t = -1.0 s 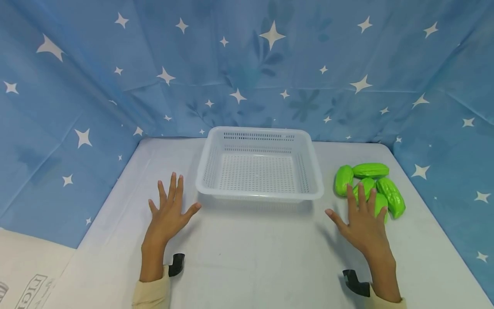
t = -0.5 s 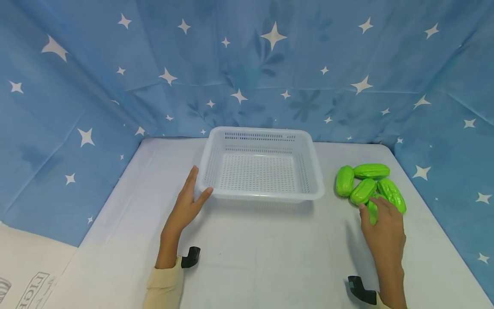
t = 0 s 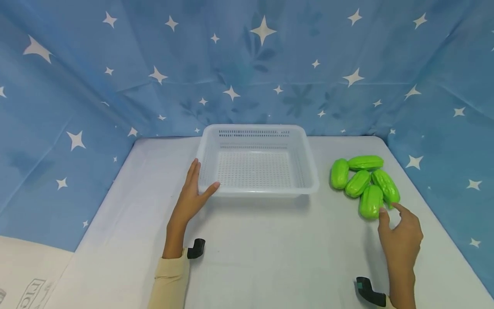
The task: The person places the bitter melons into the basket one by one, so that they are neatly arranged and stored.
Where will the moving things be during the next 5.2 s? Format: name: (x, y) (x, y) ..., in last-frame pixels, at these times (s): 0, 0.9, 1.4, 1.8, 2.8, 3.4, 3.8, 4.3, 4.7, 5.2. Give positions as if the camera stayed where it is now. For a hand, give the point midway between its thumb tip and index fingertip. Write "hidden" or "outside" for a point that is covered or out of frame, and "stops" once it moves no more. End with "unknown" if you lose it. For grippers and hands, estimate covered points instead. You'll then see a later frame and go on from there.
green bitter melon: (387, 186) (387, 186) (385, 187) (385, 187) (389, 187) (404, 187) (395, 176) (382, 161) (350, 152) (311, 148)
right hand: (397, 208) (406, 205) (407, 191) (401, 189) (405, 191) (412, 189) unknown

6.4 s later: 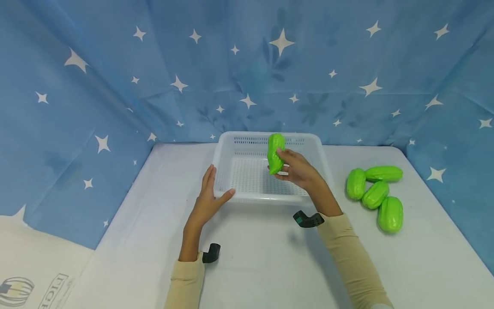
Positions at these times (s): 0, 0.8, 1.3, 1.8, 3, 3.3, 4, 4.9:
green bitter melon: (276, 153) (259, 152) (249, 147) (243, 152) (236, 165) stops
right hand: (280, 150) (261, 150) (251, 145) (244, 152) (240, 163) stops

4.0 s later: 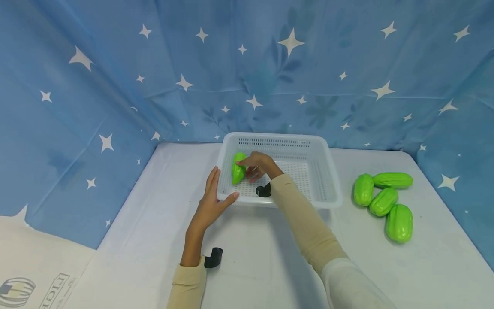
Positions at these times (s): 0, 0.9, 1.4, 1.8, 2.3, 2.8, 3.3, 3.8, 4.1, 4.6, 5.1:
right hand: (244, 165) (244, 164) (249, 160) (255, 159) (269, 154) (303, 150) (359, 171) (436, 199) (438, 207) (429, 212) (419, 218)

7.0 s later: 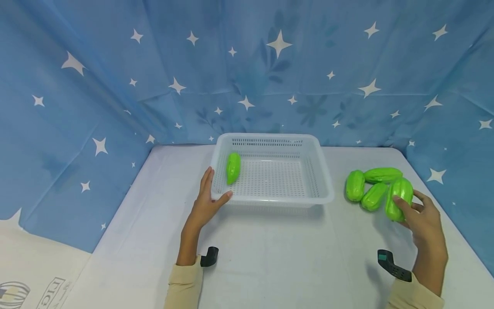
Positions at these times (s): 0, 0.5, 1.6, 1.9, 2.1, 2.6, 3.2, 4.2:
green bitter melon: (399, 200) (392, 188) (384, 184) (383, 180) (384, 176) (384, 171) (362, 161) (317, 148)
right hand: (411, 194) (402, 184) (394, 180) (393, 176) (388, 177) (385, 172) (363, 163) (324, 142)

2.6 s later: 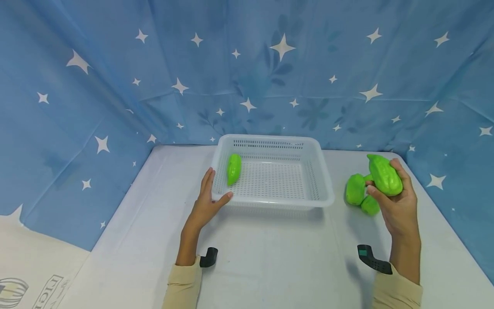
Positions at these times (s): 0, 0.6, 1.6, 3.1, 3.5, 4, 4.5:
green bitter melon: (384, 175) (363, 165) (318, 151) (254, 163) (254, 169) (250, 172) (248, 169)
right hand: (385, 176) (363, 166) (325, 146) (257, 157) (258, 163) (254, 168) (251, 163)

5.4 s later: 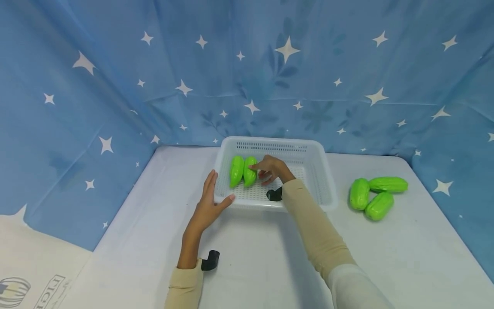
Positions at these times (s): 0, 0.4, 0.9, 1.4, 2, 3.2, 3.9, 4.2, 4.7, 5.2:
green bitter melon: (379, 206) (379, 206) (379, 206) (379, 206) (379, 206) (379, 206) (380, 206) (380, 206) (385, 207) (389, 197)
right hand: (258, 168) (256, 168) (256, 168) (260, 167) (271, 150) (406, 188) (395, 202) (394, 204) (399, 207) (400, 196)

